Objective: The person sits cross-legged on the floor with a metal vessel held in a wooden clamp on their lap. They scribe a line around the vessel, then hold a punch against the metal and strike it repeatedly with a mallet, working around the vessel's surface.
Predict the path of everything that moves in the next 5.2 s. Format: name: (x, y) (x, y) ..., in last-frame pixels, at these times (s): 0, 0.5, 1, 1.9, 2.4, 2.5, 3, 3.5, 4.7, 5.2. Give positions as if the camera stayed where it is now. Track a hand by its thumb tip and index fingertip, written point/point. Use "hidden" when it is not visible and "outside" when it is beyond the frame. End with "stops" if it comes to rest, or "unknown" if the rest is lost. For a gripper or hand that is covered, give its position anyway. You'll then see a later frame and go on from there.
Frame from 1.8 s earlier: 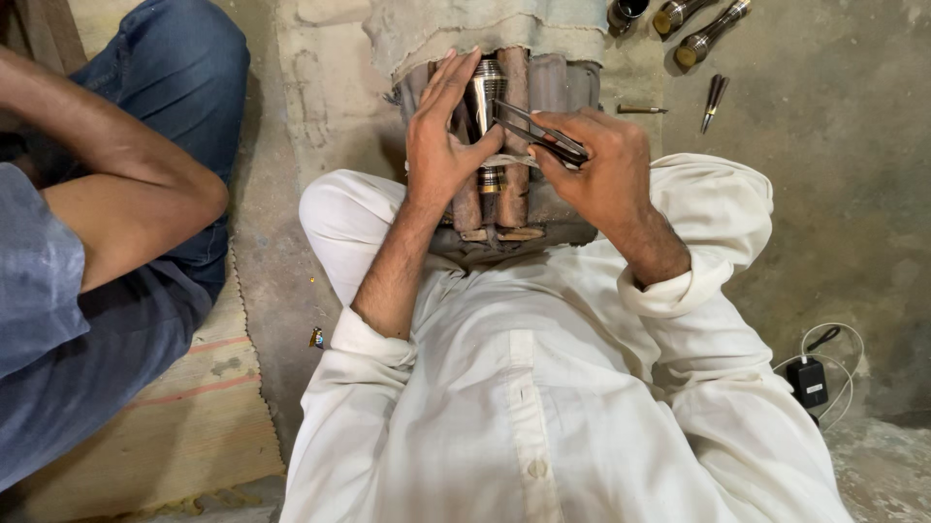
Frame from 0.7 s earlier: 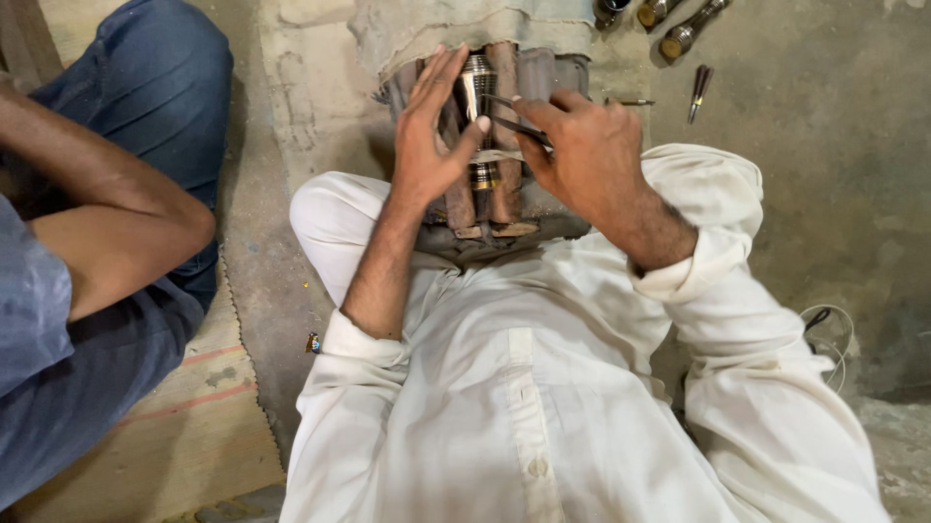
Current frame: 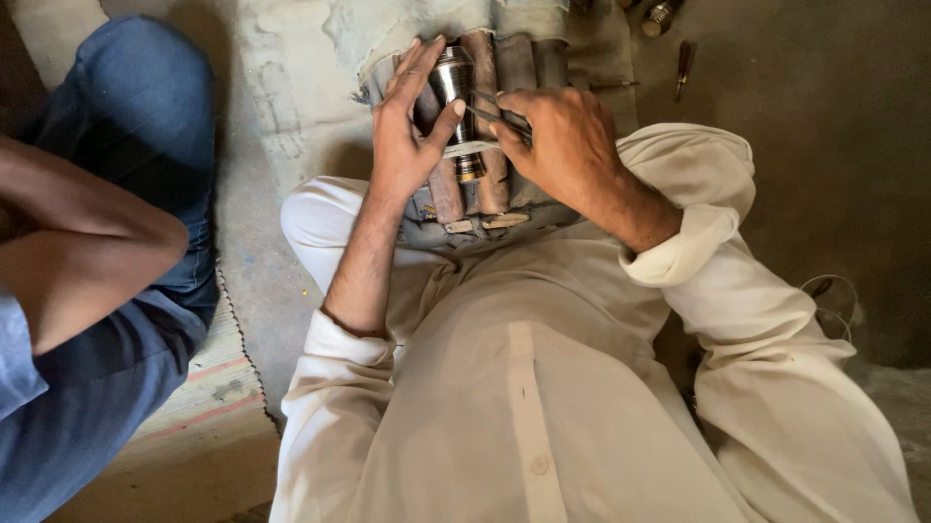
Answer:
shiny tapered metal vessel: (461, 112) (459, 104) (463, 108) (454, 109) (456, 103) (455, 104) (455, 117) (456, 114) (475, 104) (481, 103)
metal divider compass: (503, 119) (494, 97) (494, 97) (481, 96) (475, 95) (498, 97) (535, 122) (528, 120) (537, 99) (549, 95)
left hand: (460, 108)/(440, 41) (459, 100)/(437, 35) (463, 103)/(441, 37) (457, 105)/(433, 40) (449, 88)/(436, 34) (446, 68)/(437, 32) (453, 82)/(440, 53) (464, 81)/(447, 48) (497, 117)/(454, 30) (499, 117)/(461, 34)
right hand: (495, 128)/(502, 104) (500, 112)/(508, 104) (499, 95)/(511, 104) (473, 94)/(486, 72) (497, 117)/(494, 99) (497, 119)/(495, 81) (525, 136)/(527, 107) (517, 138)/(524, 106) (529, 124)/(526, 86) (535, 116)/(537, 78)

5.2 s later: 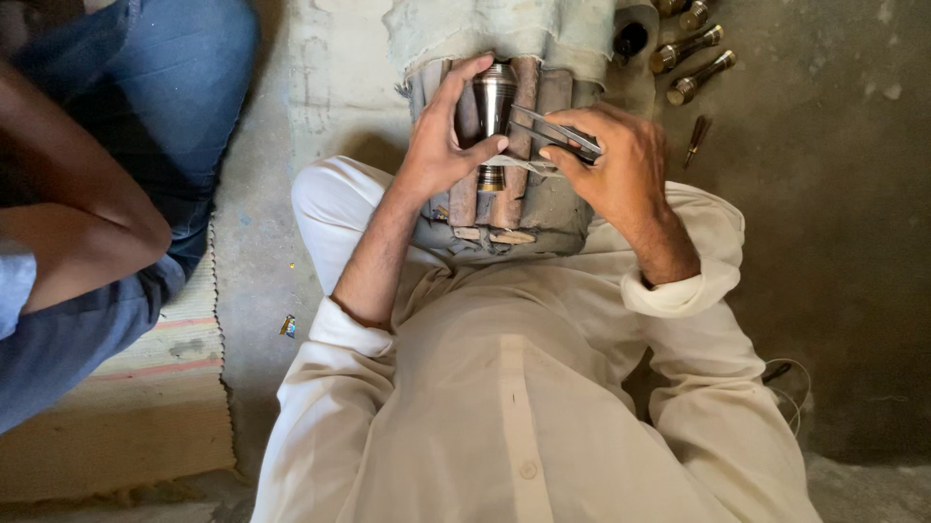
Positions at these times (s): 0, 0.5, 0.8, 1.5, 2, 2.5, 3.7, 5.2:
shiny tapered metal vessel: (493, 125) (490, 123) (495, 124) (506, 125) (510, 121) (481, 133) (438, 174) (440, 134)
metal divider compass: (559, 134) (547, 133) (549, 134) (545, 131) hidden hidden hidden (502, 127)
left hand: (507, 143)/(488, 56) (492, 138)/(480, 55) (502, 133)/(481, 63) (514, 136)/(492, 64) (505, 126)/(525, 85) (482, 85)/(502, 47) (443, 87)/(427, 29) (436, 113)/(447, 70)
right hand: (541, 150)/(551, 115) (534, 153)/(542, 115) (536, 153)/(544, 118) (552, 148)/(541, 120) (558, 126)/(528, 122) (522, 107)/(523, 107) (438, 133)/(425, 117) (507, 124)/(500, 110)

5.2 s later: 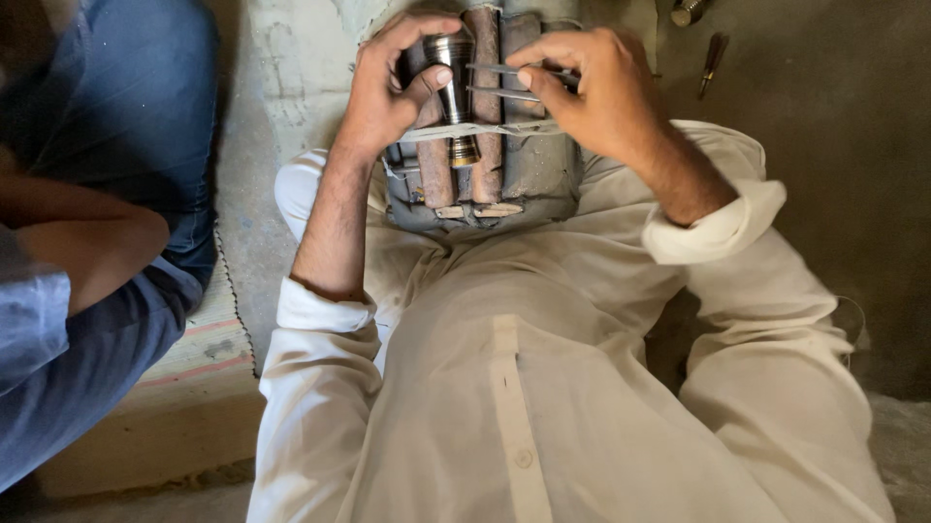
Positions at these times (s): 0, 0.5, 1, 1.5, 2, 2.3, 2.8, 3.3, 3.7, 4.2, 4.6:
shiny tapered metal vessel: (455, 97) (458, 102) (478, 99) (497, 93) (503, 95) (501, 96) (512, 94) (527, 84) (534, 87) (532, 89) (543, 78)
metal divider compass: (518, 80) (484, 135) (495, 132) (512, 120) (518, 127) (515, 126) (529, 113) (550, 96) (568, 95) (574, 95) (573, 86)
left hand: (448, 76)/(453, 27) (450, 109)/(456, 28) (473, 103)/(482, 27) (490, 101)/(502, 16) (501, 96)/(510, 19) (499, 97)/(508, 19) (511, 92)/(521, 13) (530, 99)/(528, 4) (545, 108)/(540, 5) (547, 104)/(545, 1) (559, 98)/outside
right hand: (523, 75)/(514, 61) (487, 160)/(494, 113) (498, 162)/(517, 92) (516, 154)/(529, 92) (519, 167)/(544, 105) (513, 167)/(546, 105) (538, 163)/(547, 82) (565, 123)/(550, 70) (579, 118)/(567, 71) (585, 114)/(568, 65) (588, 74)/(568, 55)

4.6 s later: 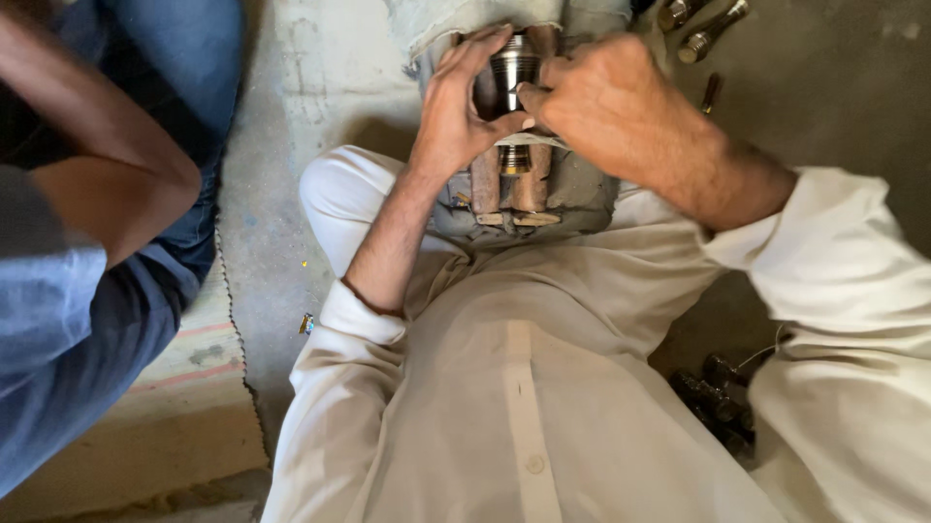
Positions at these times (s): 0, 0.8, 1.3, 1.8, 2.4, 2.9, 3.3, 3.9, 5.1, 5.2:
shiny tapered metal vessel: (514, 102) (526, 104) (506, 104) (495, 101) (497, 107) (487, 107) (485, 110) (487, 110) (503, 106) (502, 106)
metal divider compass: (543, 111) (542, 94) (561, 104) (546, 106) (529, 110) (540, 116) (538, 120) (537, 119) (529, 115) (531, 113)
left hand: (527, 121)/(506, 27) (543, 130)/(532, 27) (514, 107)/(507, 25) (466, 97)/(493, 21) (482, 121)/(495, 28) (494, 119)/(488, 32) (492, 122)/(485, 36) (494, 121)/(486, 36) (471, 127)/(503, 31) (473, 124)/(502, 27)
right hand: (557, 101)/(538, 82) (576, 94)/(566, 85) (550, 125)/(546, 86) (548, 121)/(527, 102) (530, 121)/(537, 109) (533, 135)/(531, 93) (525, 137)/(526, 96) (530, 135)/(529, 94) (550, 128)/(536, 121) (549, 118)/(532, 110)

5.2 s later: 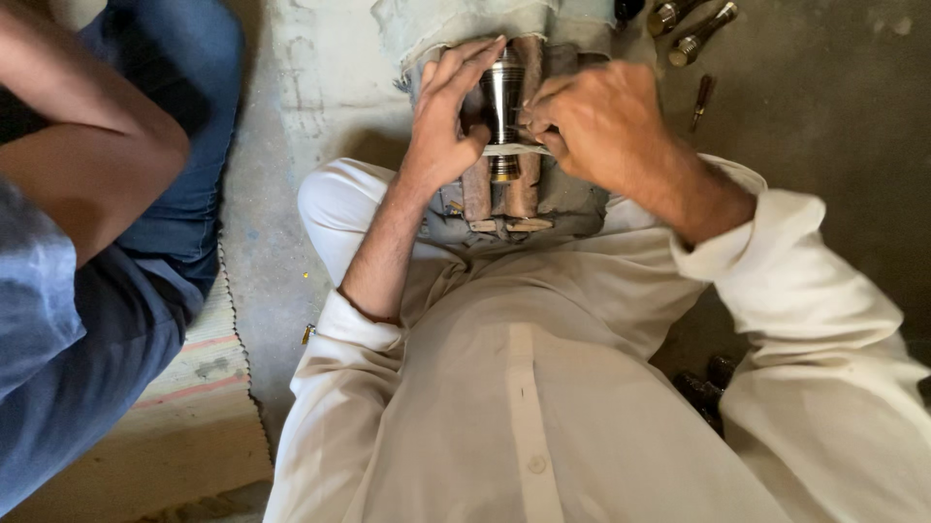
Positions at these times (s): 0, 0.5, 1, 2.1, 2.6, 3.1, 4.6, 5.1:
shiny tapered metal vessel: (503, 115) (483, 118) (468, 132) (448, 115) (459, 123) (459, 123) (459, 123) (488, 115)
metal divider compass: (532, 121) (519, 119) (523, 128) hidden (545, 86) (517, 85) (544, 84) (544, 84)
slim metal punch: hidden hidden hidden hidden hidden (384, 108) (406, 96) (408, 98)
dark wooden bar mallet: hidden hidden hidden hidden hidden hidden (548, 57) (519, 37)
left hand: (474, 133)/(501, 38) (464, 131)/(479, 47) (478, 133)/(466, 64) (451, 125)/(441, 54) (403, 114)/(396, 87) (390, 100)/(390, 86) (433, 111)/(422, 78) (435, 116)/(420, 82)
right hand: (550, 125)/(533, 117) (542, 134)/(525, 126) (518, 154)/(510, 125) (476, 141)/(483, 140) (522, 99)/(527, 52) (504, 99)/(513, 54) (493, 71)/(514, 42) (478, 79)/(485, 34)

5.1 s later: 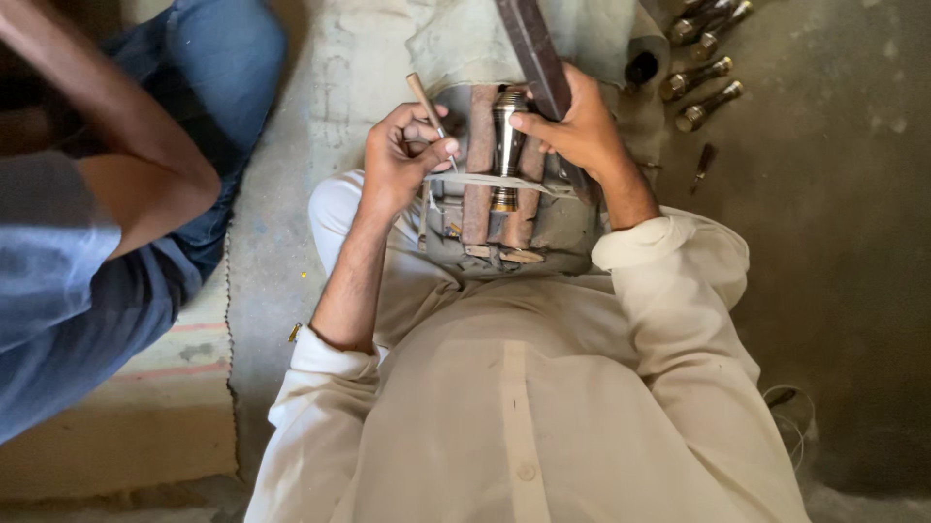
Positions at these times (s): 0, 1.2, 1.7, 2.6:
slim metal punch: (433, 121) (525, 95) (528, 93) (546, 95)
dark wooden bar mallet: (547, 80) (697, 41) (697, 32) (721, 45)
left hand: (457, 141)/(447, 108) (536, 106)/(530, 79) (534, 116)/(526, 84) (539, 113)/(551, 86)
right hand: (502, 113)/(515, 72) (706, 75)/(699, 12) (717, 72)/(716, 23) (751, 93)/(742, 31)

